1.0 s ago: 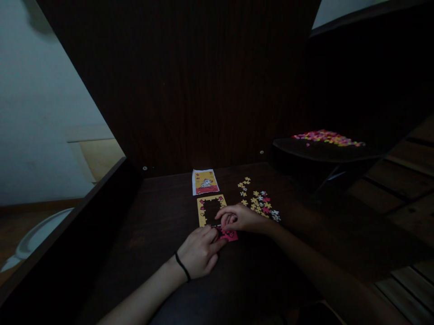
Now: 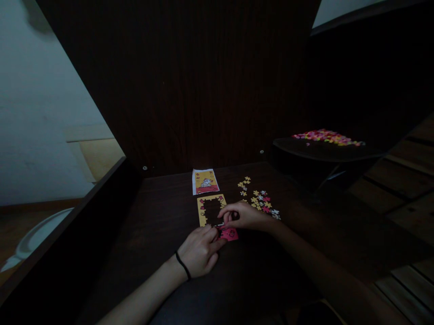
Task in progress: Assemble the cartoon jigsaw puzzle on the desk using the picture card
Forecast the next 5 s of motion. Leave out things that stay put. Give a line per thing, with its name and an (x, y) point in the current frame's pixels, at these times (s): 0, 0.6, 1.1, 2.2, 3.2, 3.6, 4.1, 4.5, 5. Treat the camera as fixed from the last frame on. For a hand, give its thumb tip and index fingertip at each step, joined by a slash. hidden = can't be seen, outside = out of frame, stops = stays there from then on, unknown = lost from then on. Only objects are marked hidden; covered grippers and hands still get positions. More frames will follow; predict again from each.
left hand: (215, 254)/(227, 241) (213, 248)/(225, 236) (213, 249)/(226, 236) (212, 248)/(226, 235) (213, 248)/(226, 235) (212, 243)/(223, 230) (202, 229)/(211, 221) (194, 221)/(199, 222) (194, 221)/(199, 224)
right hand: (225, 228)/(219, 221) (228, 227)/(227, 223) (228, 231)/(228, 227) (228, 230)/(229, 227) (228, 231)/(229, 227) (224, 216)/(231, 220) (230, 200)/(236, 208) (238, 192)/(244, 201) (249, 182)/(253, 192)

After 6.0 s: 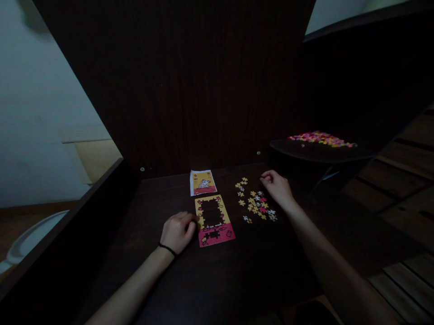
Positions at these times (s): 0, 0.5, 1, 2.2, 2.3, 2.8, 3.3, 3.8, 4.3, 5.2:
pink puzzle piece: (263, 200) (263, 200) (263, 200) (259, 200) (254, 204) (246, 213) stops
right hand: (262, 179)/(261, 178) (264, 192)/(264, 193) (266, 198)/(267, 197) (259, 201)/(261, 198) (255, 206)/(257, 202) (255, 205)/(257, 203) (252, 212)/(253, 210) (261, 210)/(261, 208) (263, 209)/(263, 207) (265, 209)/(267, 206)

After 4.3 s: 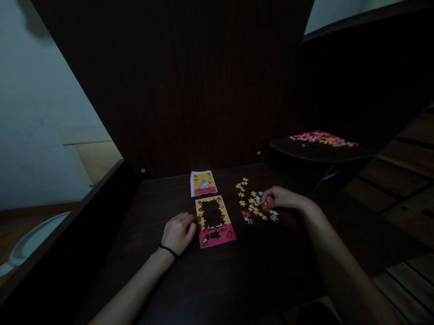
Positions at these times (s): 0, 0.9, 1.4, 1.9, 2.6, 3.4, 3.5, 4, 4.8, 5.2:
pink puzzle piece: (264, 207) (266, 207) (265, 206) (263, 205) (230, 207) (210, 228) (209, 228) (209, 230) (208, 233) (211, 228)
left hand: (193, 222)/(196, 225) (193, 222)/(197, 224) (193, 221)/(196, 224) (193, 222)/(196, 225) (194, 221)/(197, 224) (197, 228)/(204, 231) (198, 229)/(206, 231) (206, 227)/(206, 234) (200, 232)/(199, 244) (200, 231)/(197, 242)
right hand: (264, 209)/(263, 208) (266, 209)/(267, 206) (263, 211)/(265, 209) (263, 212)/(265, 207) (230, 209)/(231, 206) (210, 228)/(214, 226) (209, 229)/(214, 227) (209, 226)/(211, 225) (210, 233)/(208, 233) (212, 225)/(211, 225)

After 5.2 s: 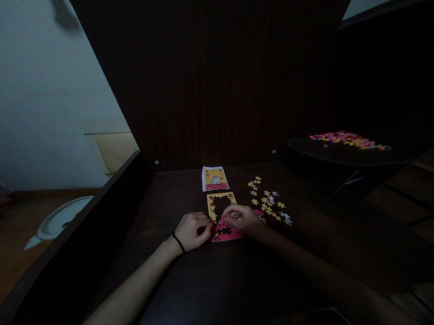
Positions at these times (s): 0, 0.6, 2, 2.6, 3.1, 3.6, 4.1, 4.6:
pink puzzle piece: (222, 223) (224, 226) (224, 223) (229, 228) stops
left hand: (211, 225)/(208, 236) (212, 225)/(208, 235) (225, 227)/(224, 229) (217, 225)/(216, 233) (220, 235)/(223, 239) (223, 237)/(229, 232) (223, 236)/(232, 226) (211, 219)/(218, 208)
right hand: (223, 220)/(222, 220) (225, 226)/(222, 222) (224, 220)/(222, 220) (228, 225)/(227, 227) (225, 226)/(224, 226) (241, 194)/(239, 202) (247, 197)/(248, 200) (260, 212)/(257, 210)

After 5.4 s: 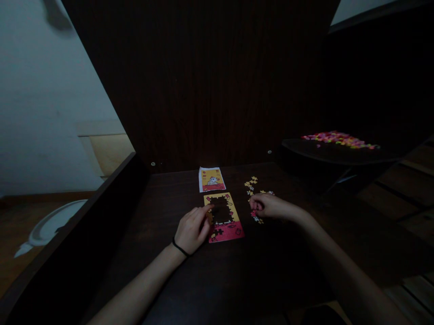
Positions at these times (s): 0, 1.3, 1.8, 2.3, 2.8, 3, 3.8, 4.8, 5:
pink puzzle piece: (254, 212) (254, 212) (239, 207) (220, 220) (219, 226) (219, 227) (217, 228) (217, 232) (219, 233)
left hand: (207, 219)/(213, 208) (207, 220)/(213, 209) (207, 220)/(213, 210) (219, 227)/(219, 219) (217, 226)/(216, 230) (216, 226)/(215, 231) (209, 218)/(209, 226) (212, 225)/(209, 238) (212, 227)/(212, 239)
right hand: (259, 213)/(255, 212) (259, 214)/(255, 214) (237, 205)/(237, 203) (221, 221)/(225, 219) (220, 224)/(222, 227) (220, 224)/(222, 227) (220, 226)/(222, 228) (219, 228)/(222, 227) (223, 220)/(225, 223)

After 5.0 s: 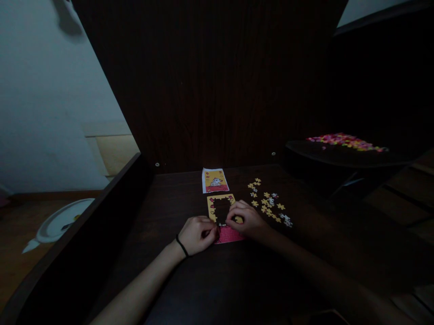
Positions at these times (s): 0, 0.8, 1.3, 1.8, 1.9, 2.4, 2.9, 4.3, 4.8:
left hand: (216, 229)/(215, 240) (217, 230)/(214, 241) (217, 230)/(214, 240) (216, 230)/(213, 241) (216, 229)/(213, 240) (217, 231)/(213, 241) (216, 229)/(214, 241) (211, 218)/(206, 203) (212, 216)/(207, 203)
right hand: (226, 221)/(228, 224) (228, 230)/(228, 235) (228, 228)/(228, 234) (228, 229)/(228, 234) (228, 228)/(229, 234) (230, 227)/(230, 233) (229, 230)/(229, 236) (275, 187)/(276, 180) (249, 212)/(253, 193)

